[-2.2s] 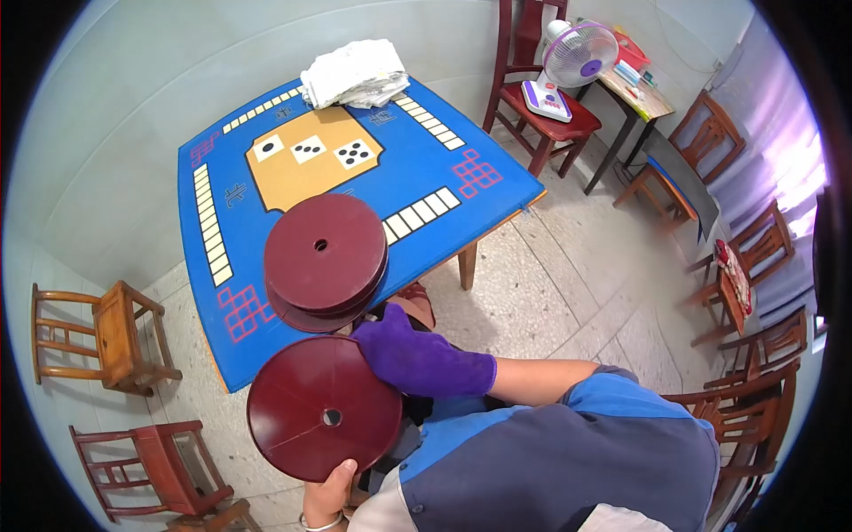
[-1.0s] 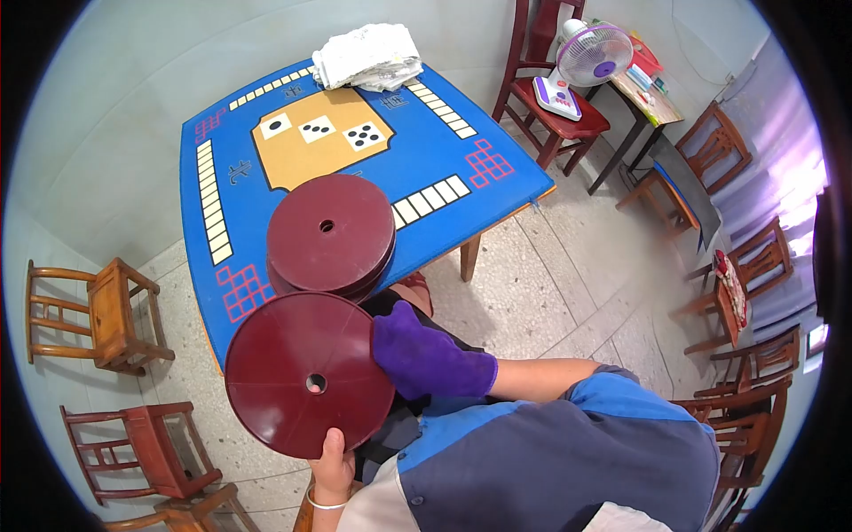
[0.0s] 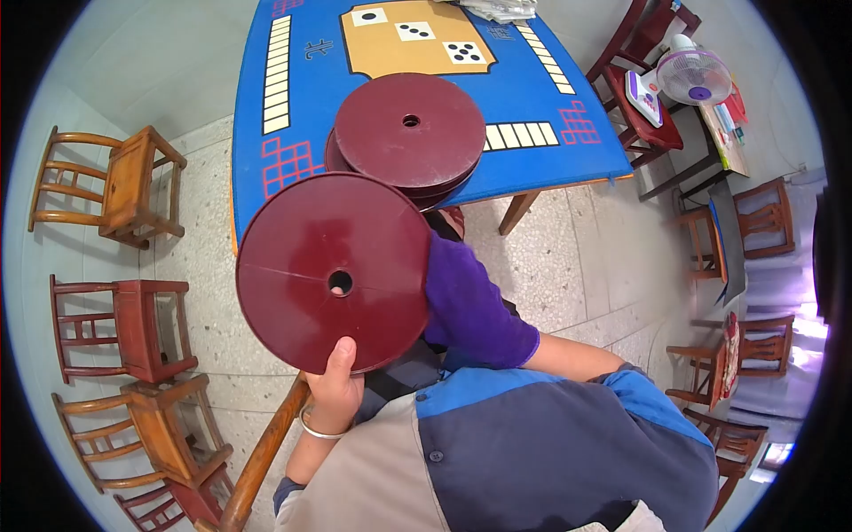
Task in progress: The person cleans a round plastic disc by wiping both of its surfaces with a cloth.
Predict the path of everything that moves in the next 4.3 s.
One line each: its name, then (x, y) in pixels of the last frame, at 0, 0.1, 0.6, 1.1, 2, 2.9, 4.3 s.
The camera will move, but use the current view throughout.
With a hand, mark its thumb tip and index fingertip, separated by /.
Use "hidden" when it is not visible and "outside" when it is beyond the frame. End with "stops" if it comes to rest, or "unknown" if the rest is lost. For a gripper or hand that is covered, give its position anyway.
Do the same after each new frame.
maroon round plastic disc: (337, 275) (345, 281) (352, 288) (369, 292) (368, 291) (372, 318) (341, 309)
purple cleaning cloth: (474, 309) (477, 297) (476, 278) (473, 249) (450, 276) (464, 298) (490, 295)
left hand: (353, 344)/(344, 305) (357, 348)/(349, 309) (357, 355)/(344, 311) (373, 356)/(370, 324) (379, 349)/(381, 327) (366, 375)/(363, 334) (329, 377)/(322, 328)
right hand: (420, 286)/(417, 238) (423, 267)/(430, 231) (436, 240)/(427, 230) (435, 231)/(429, 204) (404, 259)/(403, 236) (423, 319)/(402, 287) (435, 309)/(419, 278)

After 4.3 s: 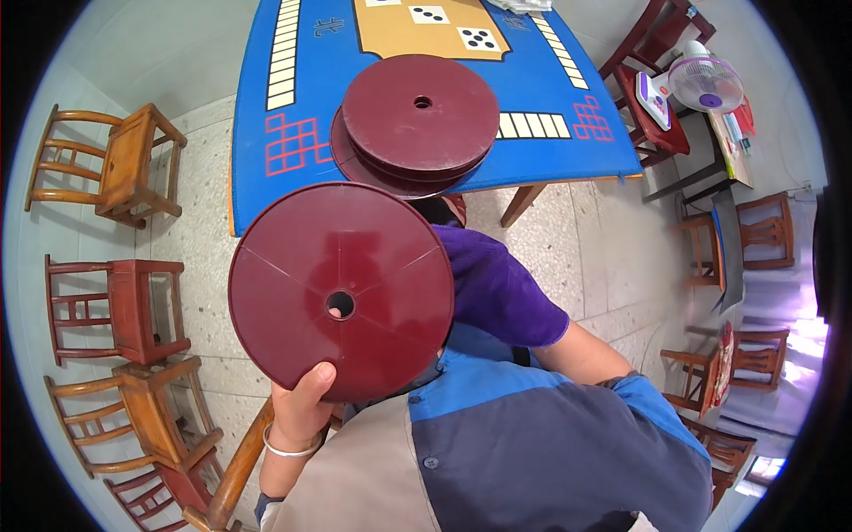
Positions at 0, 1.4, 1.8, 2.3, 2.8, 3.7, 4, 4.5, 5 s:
maroon round plastic disc: (341, 295) (337, 284) (330, 284) (323, 273) (302, 269) (335, 285) (318, 278) (320, 281) (324, 287)
purple cleaning cloth: (499, 287) (466, 303) (463, 305) (467, 286) (444, 315) (457, 284) (452, 289) (451, 294) (463, 260)
left hand: (327, 368)/(320, 315) (356, 355)/(348, 324) (345, 353)/(344, 327) (213, 379)/(287, 299) (381, 332)/(384, 319) (384, 350)/(393, 325) (370, 339)/(377, 308) (373, 341)/(382, 310) (371, 351)/(386, 321)
right hand: (440, 299)/(425, 266) (411, 279)/(408, 244) (416, 294)/(405, 261) (404, 302)/(404, 271) (386, 325)/(389, 308) (412, 284)/(409, 246) (404, 282)/(400, 242) (416, 283)/(403, 248) (414, 260)/(416, 242)

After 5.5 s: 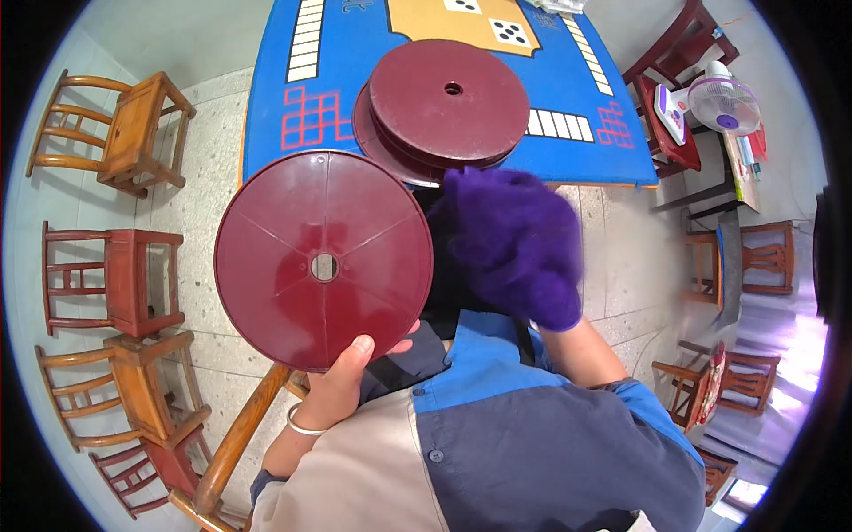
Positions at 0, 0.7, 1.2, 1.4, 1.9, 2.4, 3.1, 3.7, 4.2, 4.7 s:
maroon round plastic disc: (324, 262) (335, 265) (353, 276) (343, 265) (355, 272) (358, 260) (320, 243) (328, 250) (352, 263) (357, 264)
purple cleaning cloth: (514, 243) (485, 292) (490, 263) (479, 288) (494, 275) (507, 273) (480, 292) (473, 305) (483, 274) (491, 260)
left hand: (371, 334)/(384, 293) (389, 336)/(404, 309) (394, 344)/(412, 332) (389, 330)/(399, 303) (396, 342)/(417, 318) (353, 341)/(376, 302) (365, 305)/(382, 279) (379, 310)/(397, 289) (396, 326)/(410, 313) (394, 327)/(407, 306)
right hand: (468, 232)/(464, 203) (441, 269)/(434, 245) (443, 244)/(433, 214) (430, 262)/(423, 230) (441, 261)/(442, 216) (437, 300)/(428, 253) (415, 302)/(412, 270) (423, 311)/(414, 281) (434, 261)/(427, 229) (446, 244)/(446, 215)

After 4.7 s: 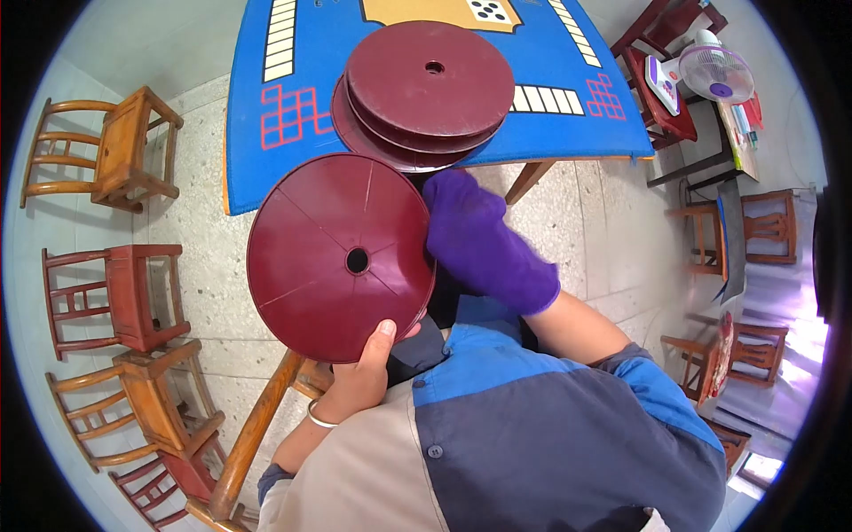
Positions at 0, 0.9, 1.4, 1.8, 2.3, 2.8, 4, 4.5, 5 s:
maroon round plastic disc: (346, 258) (324, 262) (317, 257) (332, 267) (358, 280) (356, 279) (383, 280) (383, 277) (387, 274)
purple cleaning cloth: (485, 243) (482, 243) (485, 249) (484, 257) (486, 251) (489, 255) (503, 245) (496, 254) (488, 250)
left hand: (388, 320)/(401, 297) (361, 328)/(367, 291) (347, 333)/(346, 293) (366, 343)/(371, 314) (385, 355)/(399, 329) (382, 355)/(394, 330) (375, 353)/(366, 302) (385, 347)/(375, 308) (394, 345)/(388, 311)
right hand: (437, 231)/(434, 201) (421, 268)/(400, 225) (438, 282)/(408, 232) (440, 262)/(434, 246) (430, 245)/(422, 217) (430, 250)/(424, 231) (450, 235)/(444, 215) (444, 250)/(437, 215) (421, 256)/(421, 195)

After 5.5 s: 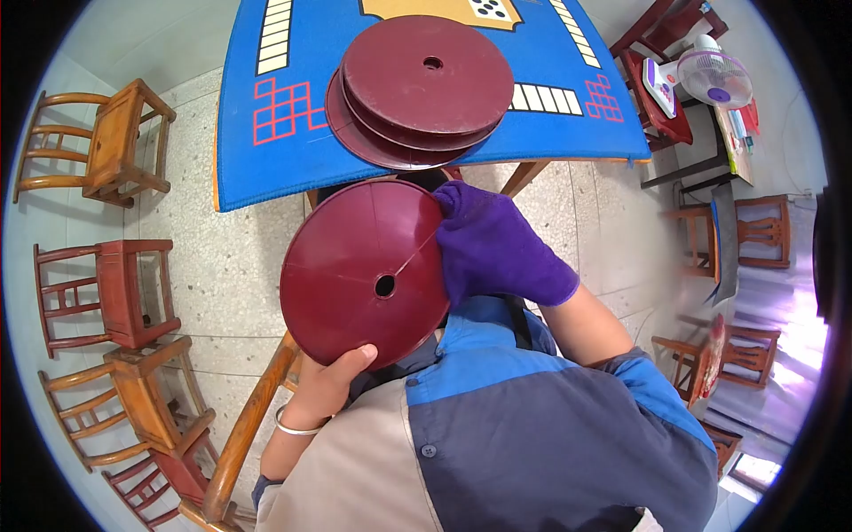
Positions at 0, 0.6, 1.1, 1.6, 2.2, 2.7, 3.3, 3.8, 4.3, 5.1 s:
maroon round plastic disc: (373, 278) (371, 275) (368, 271) (366, 269) (356, 267) (345, 268) (340, 261) (335, 257) (321, 256) (316, 260)
purple cleaning cloth: (499, 249) (492, 248) (464, 256) (470, 254) (487, 263) (480, 252) (458, 299) (454, 295) (441, 293) (441, 291)
left hand: (369, 345)/(366, 312) (369, 345)/(363, 305) (374, 344)/(364, 300) (369, 345)/(360, 299) (344, 338)/(342, 282) (332, 335)/(332, 284) (363, 336)/(362, 310) (359, 330)/(357, 307) (351, 330)/(347, 305) (338, 333)/(323, 290)
right hand: (443, 246)/(433, 215) (444, 229)/(431, 206) (414, 233)/(417, 176) (414, 235)/(417, 173) (435, 240)/(421, 200) (425, 231)/(419, 207) (415, 296)/(378, 268) (407, 300)/(371, 262) (398, 295)/(359, 263) (397, 300)/(360, 268)

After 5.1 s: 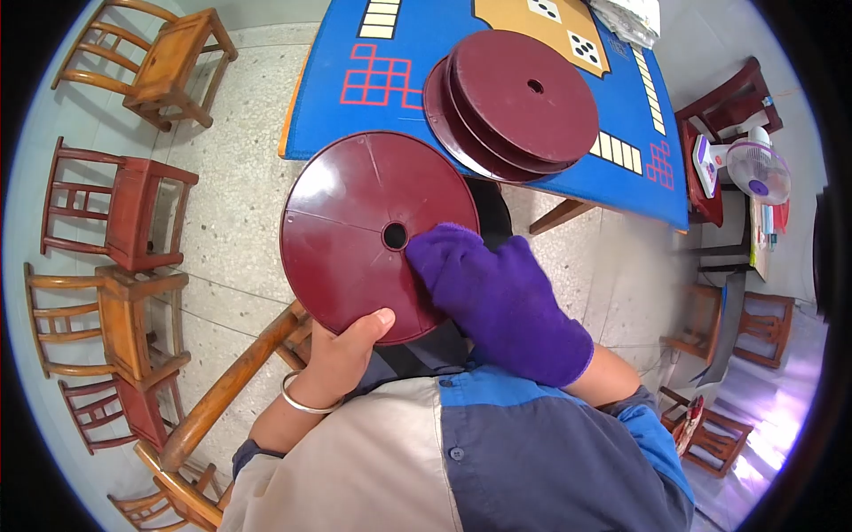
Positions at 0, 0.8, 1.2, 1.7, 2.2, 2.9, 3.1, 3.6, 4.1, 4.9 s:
maroon round plastic disc: (385, 237) (378, 240) (363, 228) (373, 233) (378, 243) (386, 260) (392, 267) (394, 262) (391, 255) (387, 275)
purple cleaning cloth: (502, 301) (491, 310) (471, 315) (478, 301) (527, 290) (505, 302) (519, 291) (519, 286) (521, 277) (546, 272)
left hand: (387, 316)/(381, 269) (392, 319)/(395, 283) (392, 315)/(398, 272) (391, 313)/(392, 279) (373, 327)/(371, 268) (371, 339)/(372, 280) (366, 341)/(372, 279) (365, 333)/(372, 266) (369, 325)/(373, 264) (340, 350)/(351, 280)
right hand: (454, 299)/(430, 258) (435, 315)/(407, 267) (426, 313)/(402, 277) (418, 318)/(396, 277) (476, 283)/(454, 232) (455, 286)/(433, 264) (475, 292)/(453, 275) (474, 291)/(450, 274) (473, 281)/(442, 256) (476, 270)/(471, 223)

